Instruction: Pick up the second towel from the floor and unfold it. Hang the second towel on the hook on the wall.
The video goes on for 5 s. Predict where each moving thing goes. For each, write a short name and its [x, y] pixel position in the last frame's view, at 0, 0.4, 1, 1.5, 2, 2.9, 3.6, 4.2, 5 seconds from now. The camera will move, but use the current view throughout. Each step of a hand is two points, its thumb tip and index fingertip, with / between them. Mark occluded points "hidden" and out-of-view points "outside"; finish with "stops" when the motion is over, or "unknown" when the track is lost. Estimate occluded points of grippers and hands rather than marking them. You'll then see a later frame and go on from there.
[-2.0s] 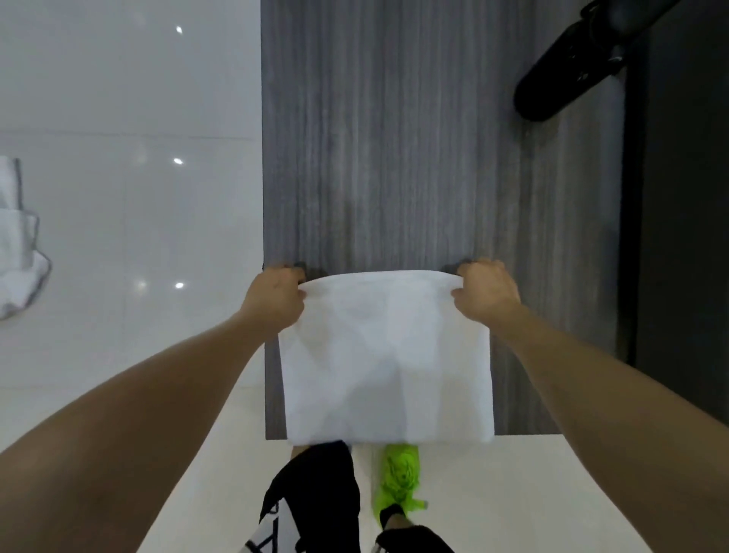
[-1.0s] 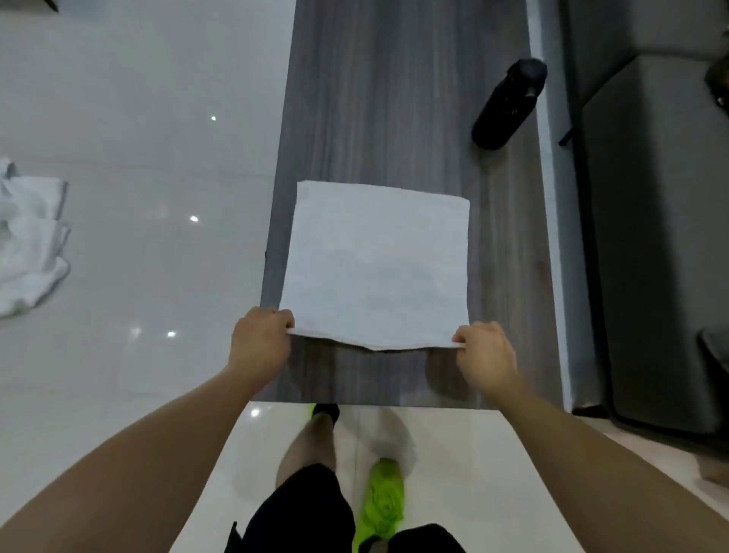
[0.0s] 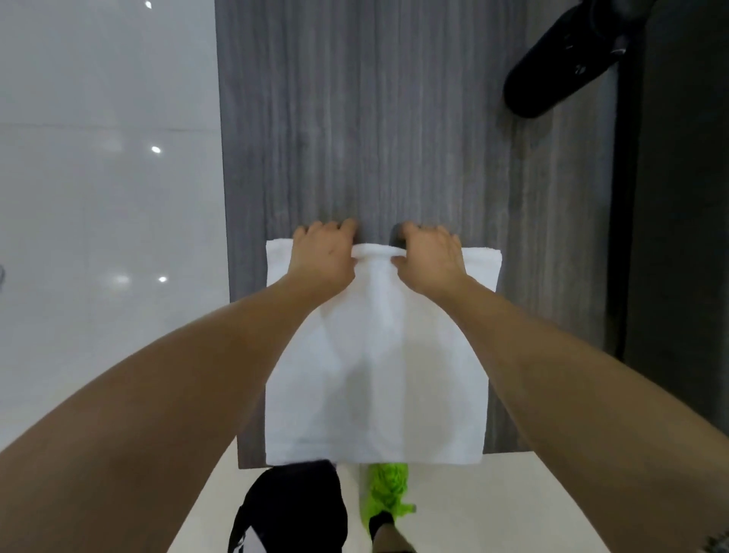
white towel: [378, 356] [395, 384] hidden hidden hidden hidden hidden hidden hidden
left hand: [348, 253]/[345, 236] [354, 277]/[352, 284] unknown
right hand: [400, 253]/[402, 244] [435, 282]/[432, 288] unknown

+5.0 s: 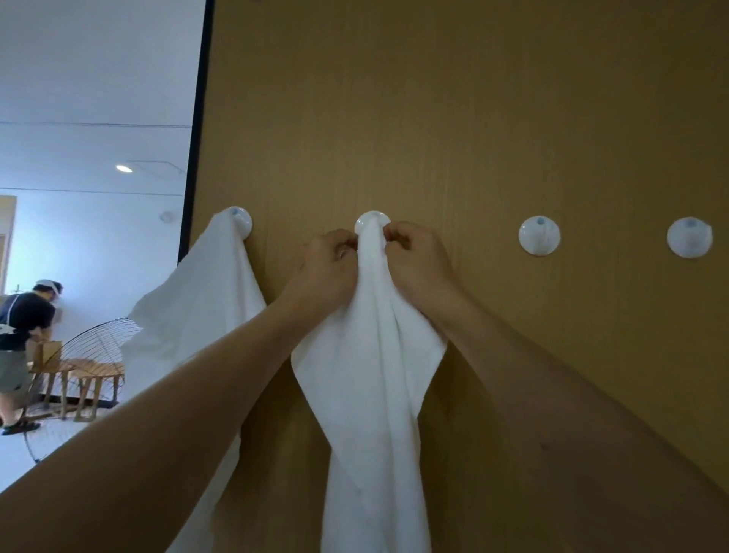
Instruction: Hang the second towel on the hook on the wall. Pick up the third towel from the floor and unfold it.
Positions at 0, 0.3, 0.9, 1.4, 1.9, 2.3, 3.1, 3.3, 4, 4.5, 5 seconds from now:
white towel: [371, 376] [360, 404] [349, 388] [349, 388] hidden hidden hidden hidden hidden hidden hidden
left hand: [353, 247]/[369, 251] [362, 277]/[358, 272] [337, 364]/[330, 326] unknown
right hand: [390, 242]/[376, 251] [387, 287]/[391, 279] [402, 400]/[397, 367] unknown

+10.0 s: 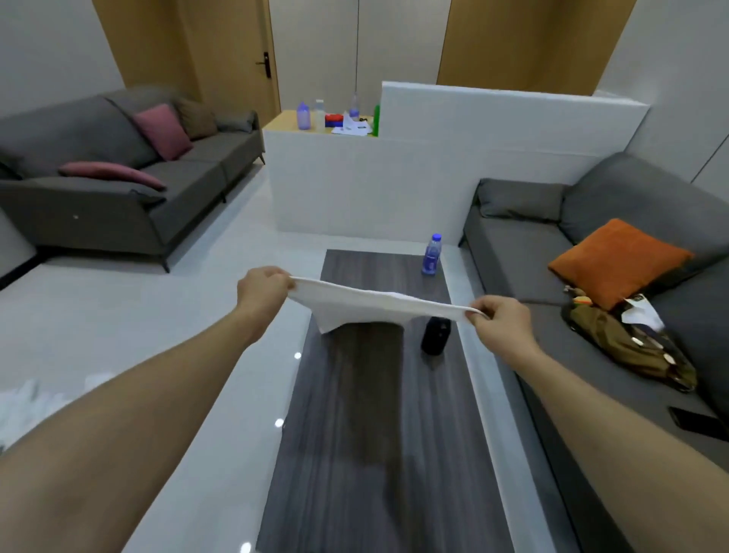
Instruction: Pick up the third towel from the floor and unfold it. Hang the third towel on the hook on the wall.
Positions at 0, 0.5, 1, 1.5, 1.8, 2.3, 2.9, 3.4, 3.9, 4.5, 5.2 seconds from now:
white towel: [367, 306] [377, 479] [373, 448] [374, 430] [376, 438] [382, 441] [386, 464] [372, 534] outside hidden hidden
left hand: [286, 285]/[296, 284] [286, 518]/[292, 520] [317, 410]/[321, 417] [332, 399]/[325, 399] [316, 482]/[302, 476] [339, 511]/[334, 517] outside/[359, 539] [334, 527]/[346, 518] outside unknown
right hand: [470, 314]/[466, 317] [466, 525]/[461, 527] [443, 440]/[438, 446] [433, 416]/[436, 419] [428, 511]/[433, 515] [439, 521]/[449, 516] outside [408, 549]/[408, 527] outside/[83, 435] unknown

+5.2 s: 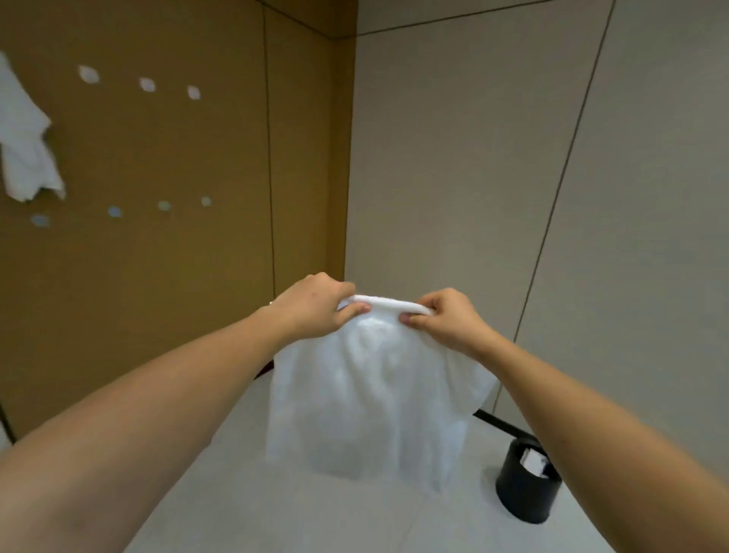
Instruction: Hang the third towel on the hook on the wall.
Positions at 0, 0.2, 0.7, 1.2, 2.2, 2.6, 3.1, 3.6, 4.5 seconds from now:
white towel: [370, 393] [299, 346] [225, 259] [191, 197] [98, 131] [108, 138] [113, 145] [108, 137] hidden
left hand: [366, 303]/[339, 309] [294, 265]/[273, 273] [210, 206]/[198, 215] [155, 141]/[161, 142] [74, 71]/[69, 61] [92, 81]/[90, 89] [93, 109]/[91, 108] [100, 135]/[96, 127] [342, 241]/[349, 233]
right hand: [400, 317]/[413, 327] [322, 273]/[333, 281] [231, 213]/[238, 220] [193, 149]/[189, 147] [99, 73]/[92, 71] [97, 80]/[90, 82] [103, 105]/[106, 114] [123, 138]/[123, 136] [352, 253]/[366, 245]

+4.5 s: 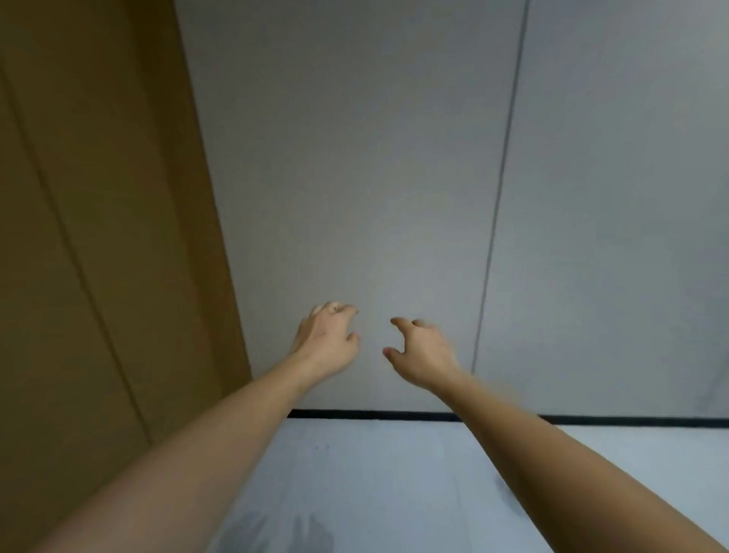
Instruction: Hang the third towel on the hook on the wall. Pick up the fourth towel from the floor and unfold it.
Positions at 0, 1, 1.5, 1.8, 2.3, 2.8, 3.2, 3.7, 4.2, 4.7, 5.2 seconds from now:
left hand: [356, 328]/[353, 304] outside outside outside outside outside outside outside unknown
right hand: [385, 346]/[396, 317] outside outside outside outside outside outside outside unknown

